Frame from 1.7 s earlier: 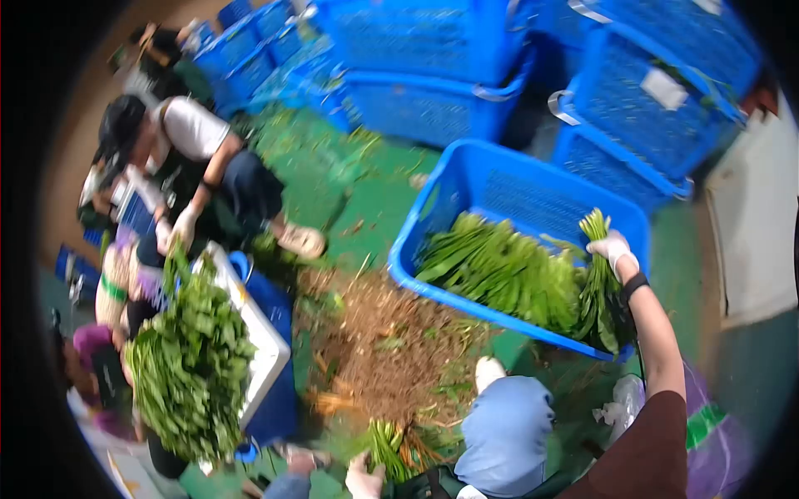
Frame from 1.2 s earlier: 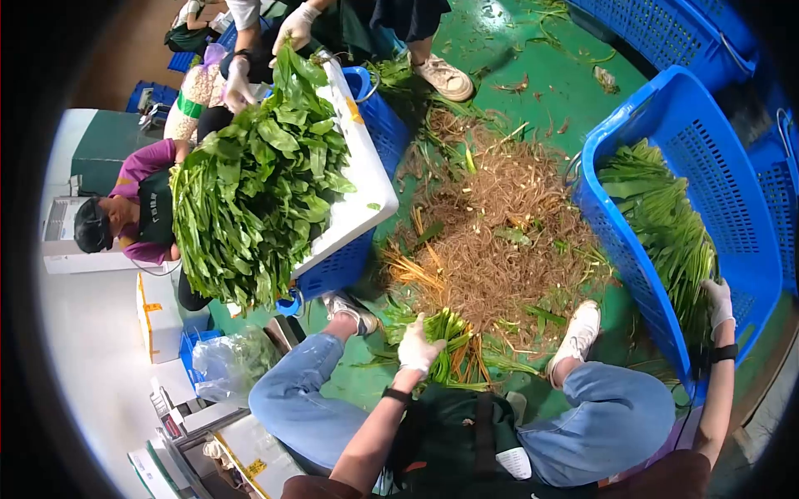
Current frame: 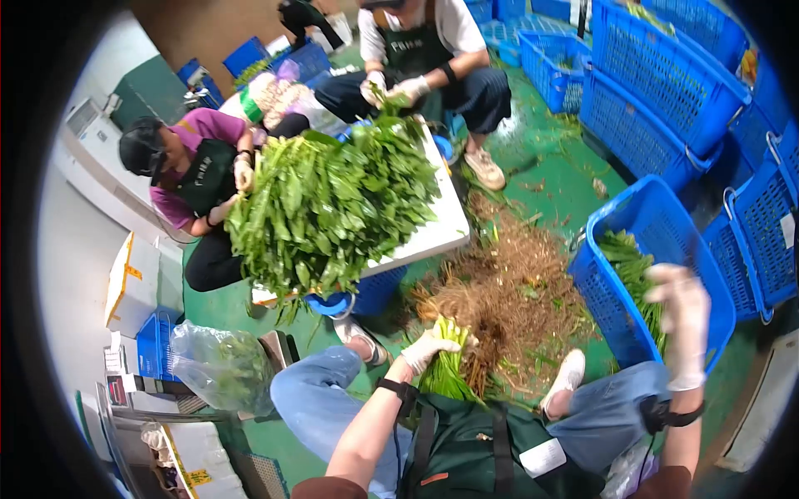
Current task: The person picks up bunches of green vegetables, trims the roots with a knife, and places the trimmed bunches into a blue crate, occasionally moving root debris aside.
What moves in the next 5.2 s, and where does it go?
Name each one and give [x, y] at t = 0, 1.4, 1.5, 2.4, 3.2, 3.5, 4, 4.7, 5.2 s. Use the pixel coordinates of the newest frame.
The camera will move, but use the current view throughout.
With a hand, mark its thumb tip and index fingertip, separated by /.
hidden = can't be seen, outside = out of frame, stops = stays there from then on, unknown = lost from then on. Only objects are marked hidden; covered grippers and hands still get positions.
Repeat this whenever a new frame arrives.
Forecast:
long-leaved green vegetable bunch with pale stems: [447, 364] [493, 333] [492, 334] [467, 357] [452, 366] [445, 370] [468, 376] [456, 380] [457, 388]
small knife: hidden hidden hidden [536, 249] [502, 327] [526, 294] [525, 296] [519, 322] [496, 327]
left hand: [458, 348]/[468, 336] [485, 300]/[488, 280] [486, 300]/[480, 270] [498, 328]/[501, 321] [474, 331]/[487, 324] [471, 341]/[485, 328] [492, 352]/[503, 339] [478, 341]/[493, 339] [479, 341]/[492, 357]
right hand: [673, 280]/[658, 276] [490, 290]/[490, 275] [489, 292]/[489, 276] [524, 271]/[528, 258] [509, 329]/[508, 320] [522, 314]/[517, 317] [508, 311]/[517, 313] [519, 327]/[520, 321] [505, 336]/[501, 329]

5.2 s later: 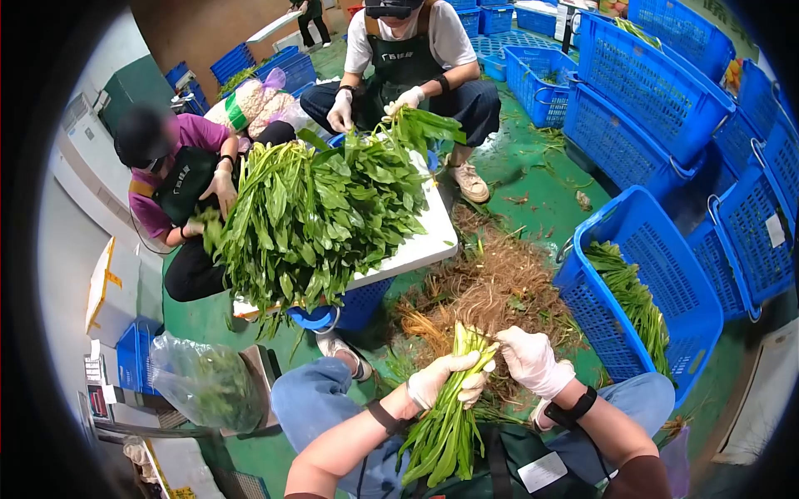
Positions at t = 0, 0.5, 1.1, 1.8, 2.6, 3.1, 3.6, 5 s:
long-leaved green vegetable bunch with pale stems: [454, 402] [448, 401] [446, 388] [446, 395] [464, 401] [451, 397] [455, 406] [458, 392]
small knife: [492, 338] [514, 310] [506, 329] [493, 343] [514, 314] [503, 337] [497, 317] [516, 313]
left hand: [476, 353]/[490, 369] [468, 367]/[486, 374] [485, 355]/[486, 348] [493, 364]/[485, 368] [489, 390]/[506, 371] [485, 357]/[479, 356] [490, 371]/[484, 342] [488, 363]/[488, 343]
right hand: [501, 347]/[497, 340] [513, 330]/[507, 325] [518, 331]/[516, 323] [509, 347]/[507, 343] [497, 343]/[485, 340] [511, 344]/[507, 331] [482, 345]/[484, 330] [500, 322]/[500, 311]

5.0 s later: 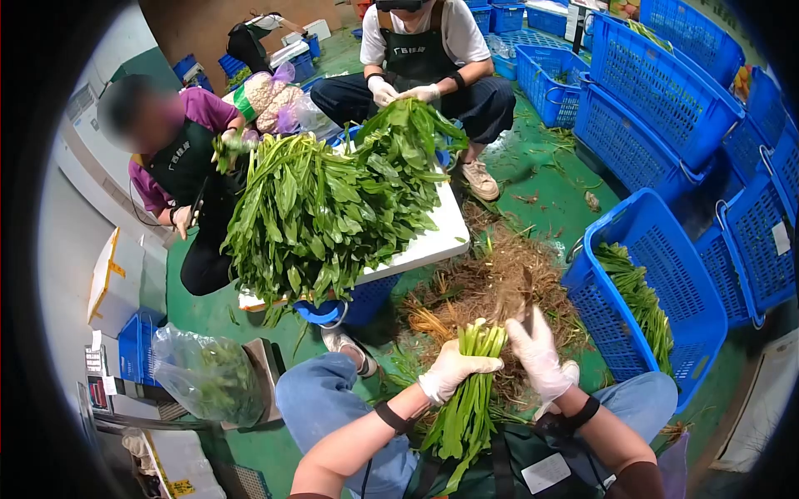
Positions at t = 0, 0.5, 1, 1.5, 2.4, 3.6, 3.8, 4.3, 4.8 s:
long-leaved green vegetable bunch with pale stems: [468, 390] [464, 388] [458, 393] [464, 396] [458, 405] [445, 372] [437, 375] stops
small knife: [528, 312] [508, 346] [525, 317] [510, 342] [495, 351] [502, 346] [497, 346] [486, 345] [486, 342]
left hand: [500, 362]/[499, 341] [487, 355]/[490, 336] [486, 363]/[492, 341] [494, 368]/[498, 351] [496, 385]/[501, 378] [486, 377]/[482, 352] [482, 371]/[474, 342] [478, 369]/[472, 354] [478, 362]/[468, 344]
right hand: [512, 320]/[512, 310] [515, 347]/[514, 340] [525, 335]/[522, 336] [514, 347]/[515, 343] [514, 358]/[503, 322] [504, 336]/[505, 328] [516, 334]/[505, 312] [502, 351]/[488, 334] [501, 359]/[490, 321]

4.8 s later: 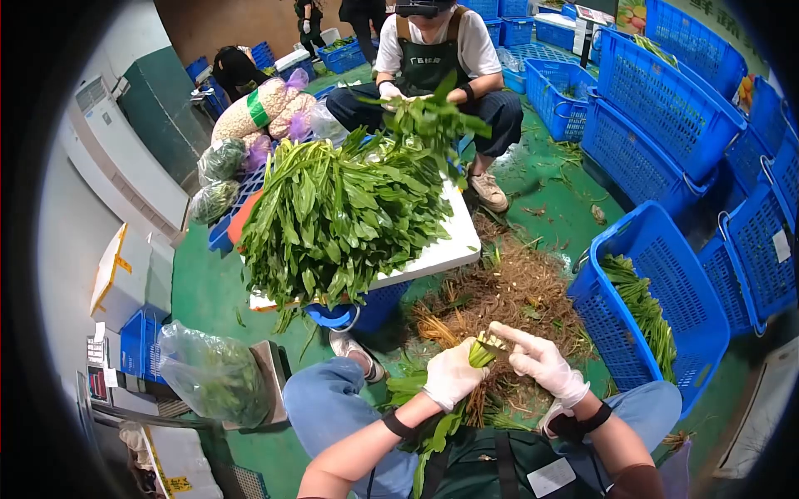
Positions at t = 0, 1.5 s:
small knife: [497, 344] [513, 337]
right hand: [512, 360]/[501, 324] [522, 339]/[507, 323]

